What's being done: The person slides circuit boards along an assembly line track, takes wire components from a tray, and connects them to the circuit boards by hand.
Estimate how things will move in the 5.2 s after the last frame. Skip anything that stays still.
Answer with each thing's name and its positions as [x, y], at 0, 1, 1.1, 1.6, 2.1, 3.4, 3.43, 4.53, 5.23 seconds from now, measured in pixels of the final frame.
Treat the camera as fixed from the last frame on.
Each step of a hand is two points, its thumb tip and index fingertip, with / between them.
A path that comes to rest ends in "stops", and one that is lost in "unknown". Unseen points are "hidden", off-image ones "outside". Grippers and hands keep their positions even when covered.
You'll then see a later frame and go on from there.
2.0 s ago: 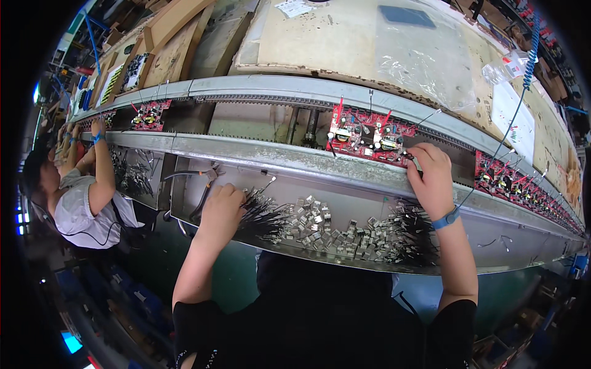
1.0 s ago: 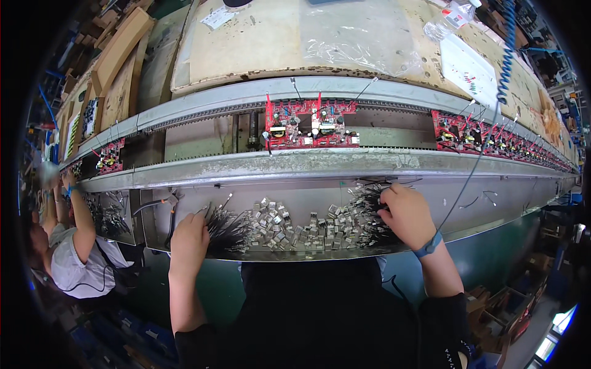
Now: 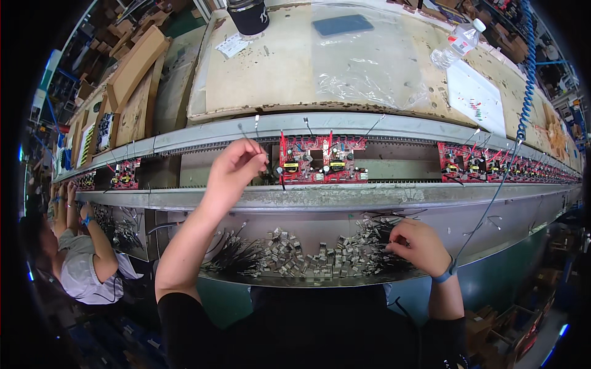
black wire with metal terminal: [257, 138] [289, 142] [288, 143] [290, 140] [287, 143] [295, 155] [294, 156] [297, 154] [296, 151]
black wire with metal terminal: [392, 243] [392, 132] [389, 129] [388, 126] [378, 126] [365, 130] [364, 130] [372, 150] [374, 158]
left hand: [261, 158]/[259, 159] [295, 154]/[291, 154] [294, 154]/[290, 154] [293, 154]/[289, 155] [292, 155]/[284, 156] [302, 168]/[296, 168] [303, 169]/[296, 168] [304, 175]/[298, 171] [260, 163]/[258, 158]
right hand: [388, 248]/[396, 241] [381, 145]/[386, 145] [378, 138]/[382, 139] [379, 135]/[383, 136] [370, 140]/[377, 142] [359, 147]/[368, 148] [359, 148]/[367, 148] [354, 164]/[363, 164] [354, 169]/[365, 168]

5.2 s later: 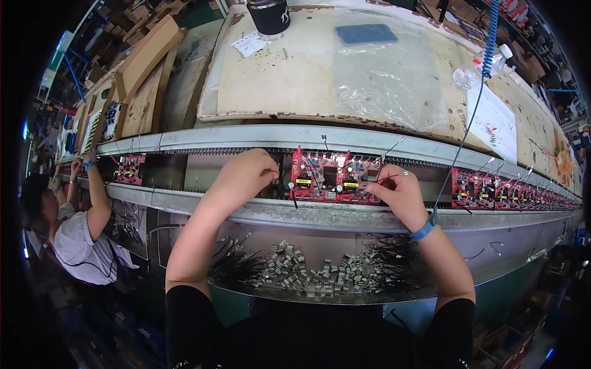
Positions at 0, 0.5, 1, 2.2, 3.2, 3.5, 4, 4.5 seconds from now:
left hand: [270, 172]/[269, 166] [259, 166]/[268, 161] [269, 227]/[294, 225] [327, 268]/[328, 225] [333, 286]/[345, 278] [335, 287]/[345, 278] [333, 287]/[346, 277] [328, 302]/[334, 298]
right hand: [365, 188]/[377, 188] [371, 190]/[377, 182] [408, 189]/[408, 182] [395, 187]/[396, 182] [363, 189]/[365, 185] [361, 188]/[364, 185] [358, 191]/[357, 180] [290, 229]/[281, 195]

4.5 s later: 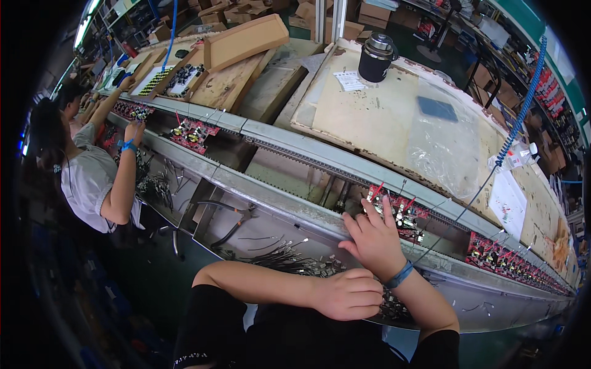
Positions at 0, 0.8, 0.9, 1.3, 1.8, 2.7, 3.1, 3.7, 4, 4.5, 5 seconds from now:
red circuit board panel: [395, 214] [447, 235] stops
red circuit board panel: [193, 135] [193, 135] [193, 135] [193, 135] [193, 135] [193, 135] [195, 133] [201, 140] [216, 147] stops
left hand: [368, 311]/[376, 306] [364, 282]/[375, 273] [243, 367]/outside [109, 297]/[79, 264] unknown
right hand: [342, 245]/[346, 214] [408, 261]/[417, 242] [410, 262]/[418, 244] [437, 350]/[434, 352] unknown

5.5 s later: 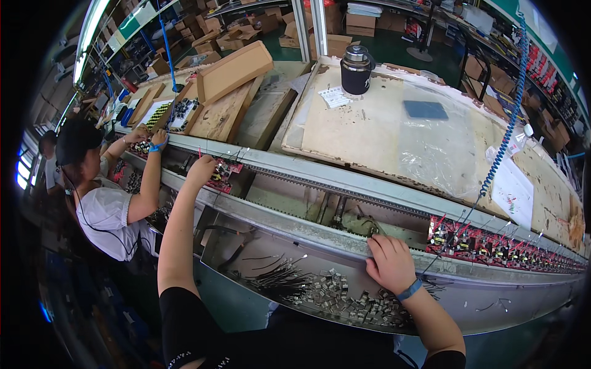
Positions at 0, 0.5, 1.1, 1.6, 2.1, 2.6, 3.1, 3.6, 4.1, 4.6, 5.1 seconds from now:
red circuit board panel: [218, 173] [219, 174] [306, 199] [379, 220] [385, 221] stops
left hand: [214, 161]/[213, 164] [215, 161]/[216, 164] [306, 195]/[304, 190] [384, 221]/[379, 211] [320, 193]/[325, 196] [328, 218]/[335, 214] [335, 205]/[361, 188] [335, 206]/[361, 190] [333, 205]/[360, 189] [334, 213]/[350, 205] [341, 291]/[347, 287]
right hand: [370, 260]/[370, 240] [368, 260]/[369, 240] [369, 261]/[367, 247] [366, 268]/[364, 257] [366, 269]/[365, 259] [380, 270]/[376, 261] [389, 269]/[386, 259] [388, 268]/[386, 258] [389, 266]/[388, 258] [367, 295]/[361, 291] [366, 290]/[364, 285]

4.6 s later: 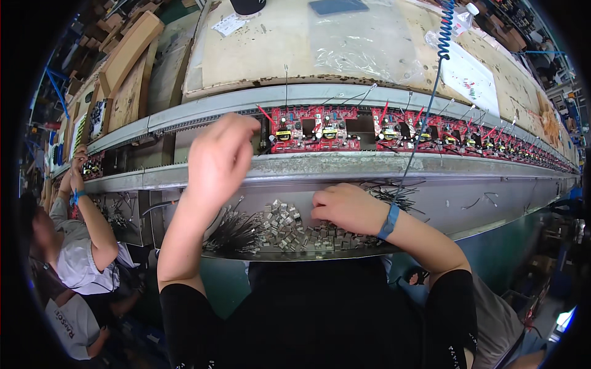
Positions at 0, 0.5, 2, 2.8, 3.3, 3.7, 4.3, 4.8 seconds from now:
small silver USB connector: [353, 143] [353, 143] [352, 145] [354, 146] [310, 203] [311, 199] [303, 155] [311, 149]
left hand: [244, 140]/[256, 123] [296, 224]/[301, 217] [298, 235]/[303, 228] [306, 232]/[308, 223] [314, 213]/[311, 200] [311, 209]/[308, 185] [314, 223]/[311, 215] [318, 233]/[317, 224]
right hand: [328, 219]/[320, 216] [326, 214]/[321, 209] [359, 149]/[361, 145] [363, 156]/[358, 147] [320, 211]/[311, 199] [318, 204]/[311, 190] [313, 160]/[301, 150] [322, 149]/[315, 141]

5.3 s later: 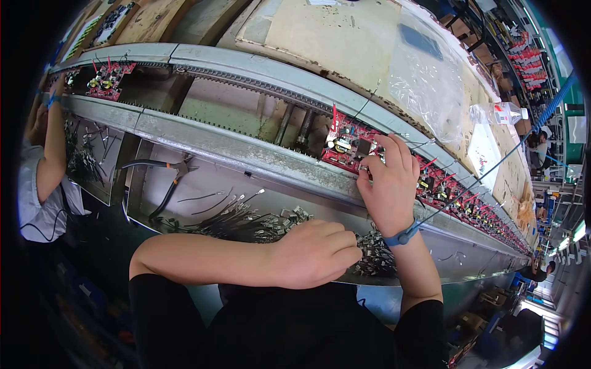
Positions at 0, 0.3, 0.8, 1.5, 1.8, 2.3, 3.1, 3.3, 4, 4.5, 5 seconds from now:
red circuit board panel: [365, 150] [365, 150] [365, 150] [365, 150] [365, 150] [365, 150] [363, 151] [351, 148] [353, 152] stops
left hand: [342, 264]/[354, 255] [341, 263]/[354, 255] [338, 262]/[350, 255] [329, 236]/[339, 232] [327, 232]/[338, 230] [326, 222]/[334, 220] [284, 120]/[287, 115] [293, 130]/[296, 126] [299, 139]/[300, 137] [297, 140]/[300, 138] [302, 141]/[303, 140]
right hand: [368, 172]/[370, 164] [367, 172]/[369, 163] [365, 173]/[364, 168] [383, 211]/[386, 201] [375, 210]/[378, 201] [366, 208]/[365, 193] [372, 194]/[385, 170] [367, 195]/[381, 169] [370, 197]/[381, 173] stops

